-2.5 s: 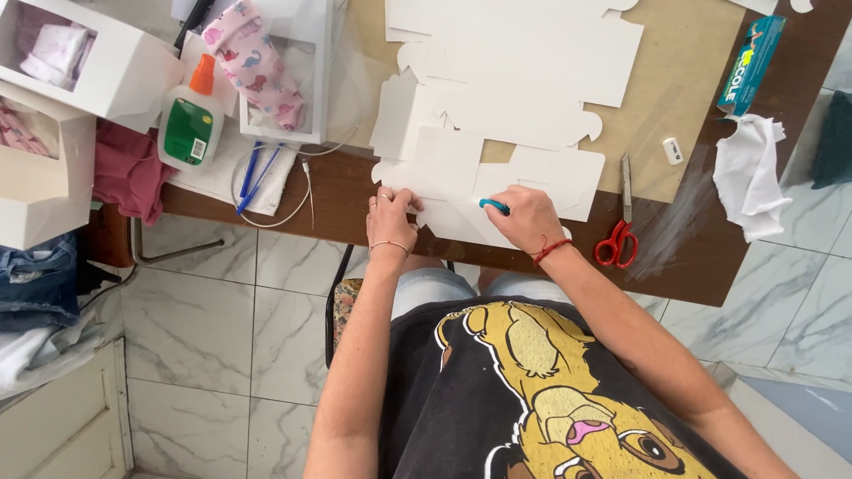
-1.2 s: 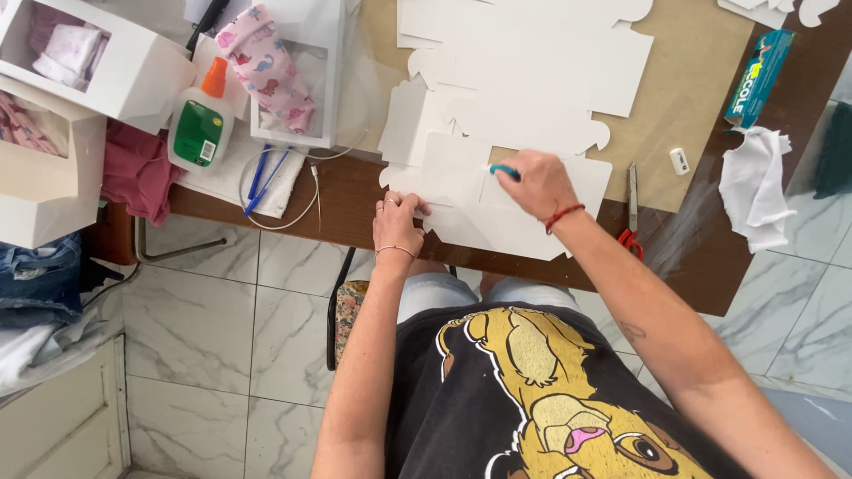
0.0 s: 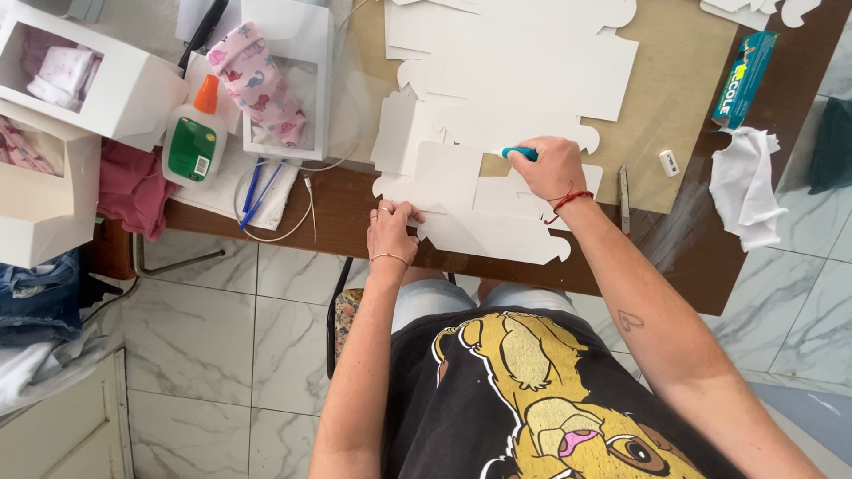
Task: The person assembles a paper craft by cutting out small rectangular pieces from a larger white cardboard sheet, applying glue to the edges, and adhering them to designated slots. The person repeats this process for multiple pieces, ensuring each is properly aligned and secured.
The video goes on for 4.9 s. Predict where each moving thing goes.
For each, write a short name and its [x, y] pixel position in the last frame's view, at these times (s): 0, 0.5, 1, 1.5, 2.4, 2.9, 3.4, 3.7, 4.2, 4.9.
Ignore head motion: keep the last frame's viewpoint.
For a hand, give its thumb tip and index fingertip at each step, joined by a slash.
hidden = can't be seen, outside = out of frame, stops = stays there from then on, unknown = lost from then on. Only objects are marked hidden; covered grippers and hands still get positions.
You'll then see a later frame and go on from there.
small teal glue tube: [519, 153] [564, 159] [623, 170] [674, 216] stops
clear plastic rectangle: hidden [446, 236] [455, 229] [499, 204] [514, 185] stops
left hand: [415, 242]/[416, 223] [415, 242]/[416, 223] [418, 238]/[419, 226] [471, 203]/[466, 194] [474, 192]/[474, 185] [476, 192]/[467, 184] stops
right hand: [511, 156]/[514, 155] [555, 162]/[558, 160] [618, 175]/[623, 166] [665, 216]/[688, 201] [561, 183]/[565, 179] [560, 183]/[564, 181] stops

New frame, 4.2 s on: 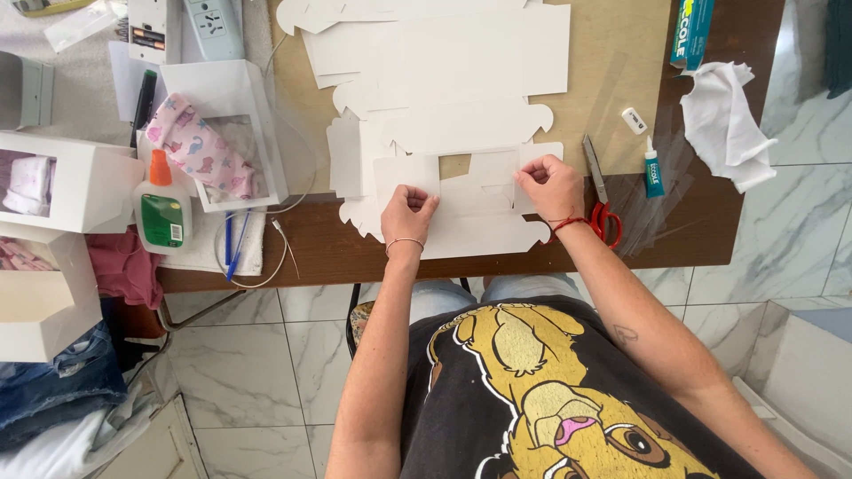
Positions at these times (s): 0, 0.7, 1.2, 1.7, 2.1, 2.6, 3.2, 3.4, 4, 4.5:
white cloth: [726, 125] [726, 125] [726, 125] [726, 125] [726, 125] [726, 125] [745, 122] [564, 157] [485, 168] [534, 202]
left hand: [437, 201]/[426, 200] [438, 201]/[426, 200] [436, 200]/[425, 201] [438, 201]/[422, 199] [457, 216]/[455, 188] [452, 213]/[458, 187] [447, 218]/[453, 191] [451, 214]/[455, 186] [446, 209]/[455, 184] [443, 212]/[453, 185]
right hand: [520, 175]/[524, 172] [520, 175]/[524, 174] [520, 175]/[527, 173] [519, 175]/[526, 175] [514, 178]/[510, 156] [646, 148]/[646, 136] [759, 140]/[781, 159] [565, 149]/[573, 139] [472, 161]/[466, 158] [518, 190]/[523, 184]

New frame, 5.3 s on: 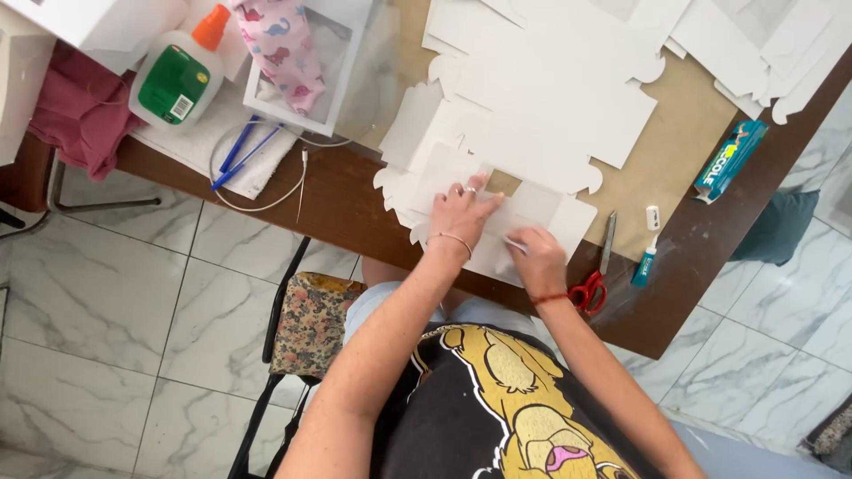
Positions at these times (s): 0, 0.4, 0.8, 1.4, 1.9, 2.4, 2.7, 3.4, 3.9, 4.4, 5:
white cloth: [514, 251] [525, 255] [482, 224] [493, 223] [482, 187] [481, 201] [539, 265] [671, 314] stops
white cardboard box template: [552, 117] [552, 117] [552, 117] [552, 117] [552, 117] [552, 117] [552, 117] [583, 113] outside outside outside
stack of white cardboard box templates: hidden hidden hidden hidden hidden hidden hidden [474, 73] [474, 73] [474, 73] [522, 105]
clear plastic rectangle: [513, 206] [513, 206] [513, 206] [513, 206] [513, 206] [513, 206] [513, 206] [522, 210] [566, 96] outside hidden
left hand: [479, 206]/[502, 201] [474, 201]/[499, 199] [475, 200]/[496, 195] [481, 264]/[468, 219] [457, 245]/[457, 220] [461, 247]/[459, 221] [470, 251]/[464, 217] [448, 195]/[437, 187] [443, 97]/[425, 88] outside [407, 179]/[400, 140]
right hand: [505, 244]/[506, 239] [520, 246]/[523, 244] [474, 217]/[482, 221] [488, 211]/[498, 206] [483, 173]/[490, 170] [478, 189]/[480, 187] [538, 257]/[545, 250] [621, 273]/[630, 265] [622, 274]/[627, 259] [606, 282]/[610, 265] [567, 207]/[582, 201]

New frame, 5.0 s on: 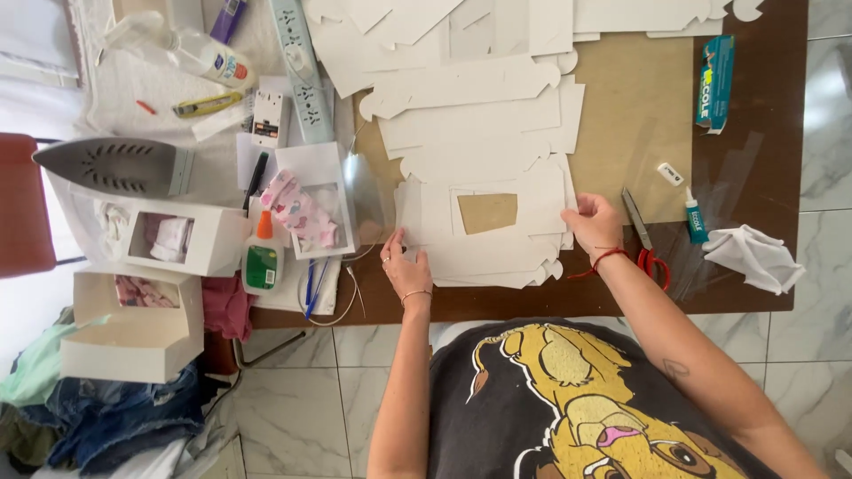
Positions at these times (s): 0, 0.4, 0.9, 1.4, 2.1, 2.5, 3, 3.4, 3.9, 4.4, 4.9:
stack of white cardboard box templates: [479, 160] [478, 163] [568, 189] [755, 200] [523, 192] [522, 188] stops
clear plastic rectangle: hidden hidden hidden [410, 237] [410, 237] [410, 237] [400, 241] [401, 284] [539, 248] stops
left hand: [423, 256]/[404, 232] [432, 259]/[417, 236] [439, 253]/[402, 237] [509, 271]/[460, 211] [459, 243]/[440, 221] [417, 269]/[402, 262] [398, 241]/[384, 242] [347, 282]/[341, 274] [511, 268]/[498, 257] [500, 276]/[487, 273] [499, 276]/[485, 273]
right hand: [562, 215]/[577, 201] [543, 218]/[555, 215] [630, 283]/[643, 269] [721, 370]/[743, 351] [591, 247]/[609, 223] [592, 259]/[605, 225] [583, 271]/[592, 239] [562, 277]/[575, 241] [567, 252]/[573, 238] [558, 255]/[570, 247] [558, 254]/[571, 247]

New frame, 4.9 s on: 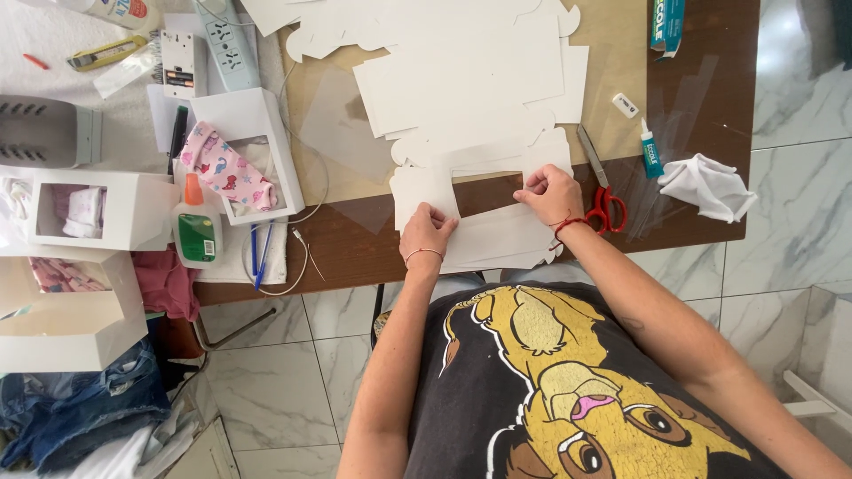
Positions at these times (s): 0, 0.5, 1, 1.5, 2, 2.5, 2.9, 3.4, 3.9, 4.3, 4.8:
red-handled scissors: [602, 186] [601, 181] [622, 198] [670, 256] [635, 254] [628, 247] [624, 248] [637, 249] [649, 247] [660, 232] [632, 212]
clear plastic rectangle: [485, 186] [528, 137] [583, 162] [620, 150] [687, 106] [699, 97] [706, 98] [741, 110] [732, 138] [698, 158] [637, 151]
left hand: [455, 223]/[441, 222] [493, 182]/[485, 173] [560, 209]/[559, 201] [542, 174]/[538, 167] [533, 153]/[534, 150] [533, 158]/[534, 154] [535, 158]/[535, 156] [559, 166]/[557, 164] [583, 176]/[579, 176] [590, 191]/[589, 193] [558, 183]/[559, 185]
right hand: [516, 196]/[529, 188] [589, 213]/[607, 193] [609, 228]/[621, 211] [661, 272]/[639, 269] [631, 284]/[609, 263] [612, 278]/[603, 251] [601, 282]/[603, 255] [609, 274]/[611, 262] [618, 263]/[619, 259] [632, 239]/[628, 240] [605, 225]/[609, 222]

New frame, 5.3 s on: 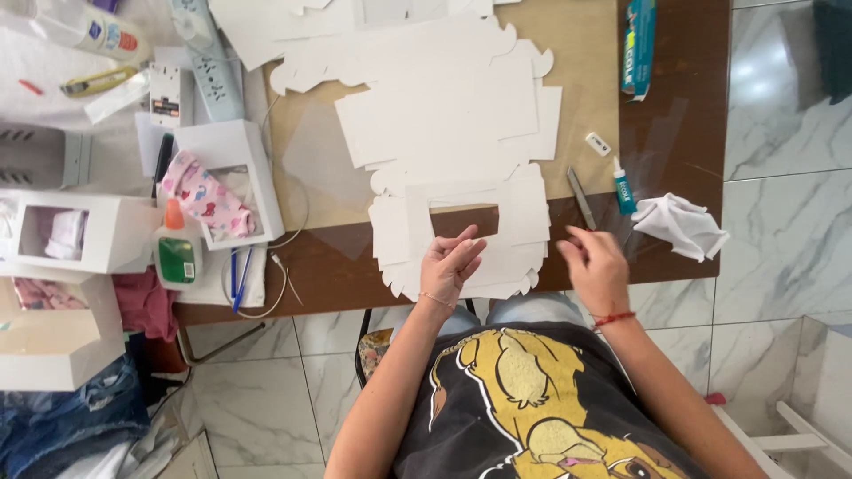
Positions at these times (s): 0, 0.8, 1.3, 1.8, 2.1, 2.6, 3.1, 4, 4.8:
small teal glue tube: [623, 189] [623, 189] [623, 189] [623, 189] [623, 189] [623, 189] [623, 189] [551, 201] [511, 191]
clear plastic rectangle: [466, 213] [464, 221] [459, 221] [458, 220] [458, 218] [458, 219] [458, 217] [372, 222] [347, 223]
left hand: [471, 243]/[459, 245] [426, 254]/[416, 254] [411, 252]/[405, 253] [420, 253]/[407, 251] [424, 251]/[410, 245] [423, 251]/[410, 241] [442, 240]/[425, 235] [359, 262]/[370, 275] [357, 259]/[366, 267]
right hand: [562, 242]/[568, 228] [494, 228]/[507, 218] [494, 228]/[508, 218] [493, 229]/[509, 218] [494, 229]/[508, 219] [493, 227]/[508, 218] [493, 228]/[506, 218] [542, 202]/[546, 194] [506, 189]/[504, 182]

